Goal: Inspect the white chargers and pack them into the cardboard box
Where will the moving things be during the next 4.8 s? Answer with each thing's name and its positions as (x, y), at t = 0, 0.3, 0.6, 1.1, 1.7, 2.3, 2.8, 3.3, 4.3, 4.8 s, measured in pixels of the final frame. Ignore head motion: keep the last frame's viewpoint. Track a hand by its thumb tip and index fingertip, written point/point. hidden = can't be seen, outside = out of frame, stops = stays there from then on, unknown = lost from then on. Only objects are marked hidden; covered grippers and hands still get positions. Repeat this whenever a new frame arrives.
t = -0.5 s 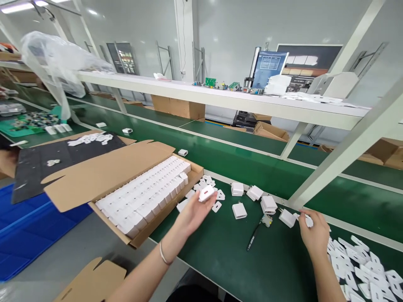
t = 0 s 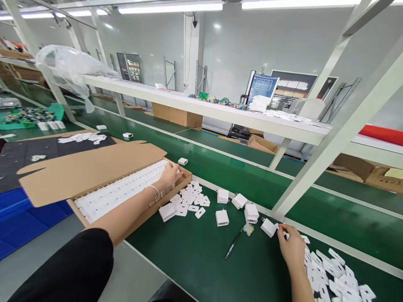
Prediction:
white charger: (222, 218) (222, 218) (222, 218) (222, 218) (225, 217) (224, 213) (232, 232) (234, 228) (234, 230) (234, 232)
white charger cover plate: hidden hidden hidden (282, 229) (286, 239) (276, 221) (233, 229) (234, 226) (234, 229) (235, 231)
white charger: (183, 161) (183, 161) (183, 161) (183, 161) (183, 161) (183, 161) (183, 161) (245, 184) (241, 197) (241, 197)
left hand: (185, 171)/(181, 171) (180, 179)/(181, 179) (178, 181)/(177, 179) (214, 193)/(214, 188) (226, 212)/(230, 214) (222, 200)/(231, 213) (232, 220)/(236, 231) (233, 221)/(238, 226) (235, 223)/(239, 228) (236, 224)/(239, 232)
right hand: (280, 227)/(278, 226) (277, 228)/(275, 228) (276, 229)/(277, 228) (286, 238)/(286, 230) (281, 238)/(282, 236) (273, 223)/(275, 220) (235, 232)/(230, 220) (252, 194)/(246, 184) unknown

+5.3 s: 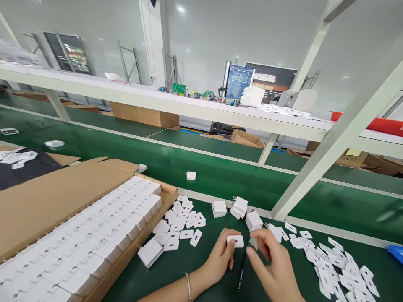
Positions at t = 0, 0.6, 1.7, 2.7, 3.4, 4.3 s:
white charger: (236, 242) (234, 244) (234, 244) (231, 231) (234, 232) (234, 234)
white charger cover plate: (236, 241) (234, 243) (234, 243) (231, 230) (235, 232) (235, 234)
white charger: (191, 175) (191, 175) (191, 175) (254, 190) (223, 186) (218, 200)
white charger: (142, 168) (142, 168) (142, 168) (142, 168) (211, 184) (208, 202)
left hand: (234, 237)/(240, 238) (231, 242)/(240, 235) (231, 242)/(239, 238) (225, 220)/(234, 228) (229, 224)/(236, 228) (231, 223)/(237, 229)
right hand: (248, 239)/(249, 231) (238, 238)/(231, 236) (235, 240)/(230, 235) (255, 193)/(255, 183) (228, 191)/(221, 186) (219, 211)/(220, 202)

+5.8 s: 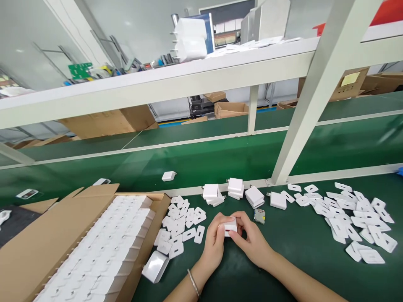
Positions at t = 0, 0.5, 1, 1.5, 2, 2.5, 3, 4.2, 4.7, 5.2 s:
white charger: (229, 227) (229, 220) (158, 194) (148, 195) (149, 200) (150, 205) stops
white charger: (168, 175) (168, 175) (168, 175) (168, 175) (168, 175) (168, 175) (317, 164) (206, 248) (205, 252) (183, 257)
black tweezers: (256, 253) (256, 253) (256, 253) (256, 253) (256, 253) (256, 253) (256, 253) (256, 253) (253, 252) (264, 182)
white charger cover plate: hidden hidden hidden hidden (287, 195) (285, 196) (291, 191) (258, 212) (268, 223) (276, 232)
left hand: (222, 223)/(234, 222) (218, 213)/(230, 203) (159, 195)/(157, 187) (156, 197)/(154, 195) (187, 172)/(183, 165) (237, 173)/(236, 166) (262, 170)/(260, 162) (230, 222)/(220, 212) (236, 228)/(225, 219) (229, 222)/(226, 217)
right hand: (229, 229)/(229, 222) (234, 225)/(230, 210) (302, 180)/(297, 176) (301, 188)/(302, 184) (290, 197)/(290, 192) (288, 196)/(286, 194) (292, 192)/(291, 191) (255, 216)/(253, 209) (263, 238)/(246, 232) (258, 181)/(251, 176)

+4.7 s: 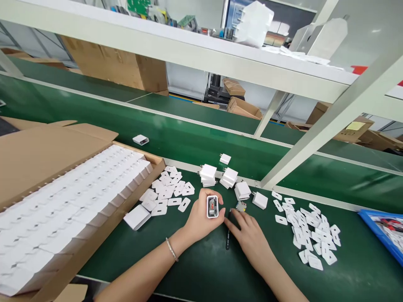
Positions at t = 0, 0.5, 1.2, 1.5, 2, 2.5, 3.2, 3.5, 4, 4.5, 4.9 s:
white charger: (212, 206) (204, 201) (215, 203) (218, 203) (222, 204) (222, 204) (224, 198) stops
white charger: (225, 159) (225, 159) (180, 135) (174, 140) (194, 139) (229, 165) (233, 167) stops
white charger: (141, 139) (141, 139) (141, 139) (155, 134) (185, 140) (225, 169) (231, 173) stops
black tweezers: (228, 233) (259, 181) (189, 136) (180, 141) (199, 138) (231, 163) (252, 204) (249, 211) (245, 219) (243, 224) (243, 224)
white charger cover plate: (251, 215) (253, 226) stops
right hand: (240, 225)/(226, 217) (253, 179)/(248, 173) (191, 144)/(193, 138) (179, 150)/(183, 145) (200, 151)/(203, 146) (229, 177)/(231, 166) (258, 197)/(242, 200) (242, 206)/(237, 204) (234, 211)/(231, 209) stops

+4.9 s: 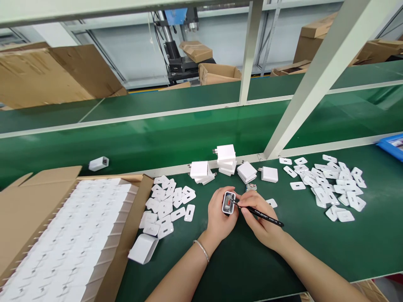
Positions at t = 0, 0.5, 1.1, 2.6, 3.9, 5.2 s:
white charger: (229, 202) (229, 202) (231, 203) (229, 203) (231, 203) (242, 193)
white charger: (98, 164) (98, 164) (98, 164) (98, 164) (98, 164) (249, 131)
black tweezers: (260, 215) (261, 214) (262, 208) (261, 209) (263, 207) (249, 127)
right hand: (244, 208)/(239, 208) (245, 207)/(239, 206) (245, 202)/(241, 203) (245, 206)/(240, 205) (248, 203)/(243, 205) (252, 135)/(254, 132)

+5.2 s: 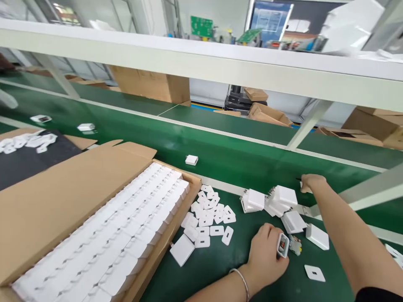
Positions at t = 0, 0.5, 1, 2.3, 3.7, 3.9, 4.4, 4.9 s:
white charger: (283, 245) (287, 246) (287, 249) (279, 244) (279, 245) (281, 250) (288, 260) (288, 261)
white charger: (303, 185) (211, 155) (217, 164) (292, 189) stops
white charger: (191, 159) (191, 159) (209, 169) (290, 197) stops
black tweezers: (299, 180) (255, 170) (211, 160) (291, 179) hidden (383, 300) stops
white charger cover plate: (314, 273) (314, 273) (314, 273) (314, 273) (314, 273) (313, 275) (306, 261) (289, 258)
left hand: (280, 256)/(283, 240) (289, 258)/(285, 239) (289, 257)/(286, 240) (277, 252)/(282, 242) (280, 249)/(288, 238) (284, 253)/(289, 241) (299, 271)/(292, 256) (290, 257)/(291, 259)
right hand: (298, 187)/(301, 185) (207, 160)/(213, 154) (220, 171)/(222, 166) (292, 202)/(283, 177) (324, 283)/(315, 265) (315, 279)/(311, 274) (318, 271)/(308, 264) (298, 268)/(291, 260)

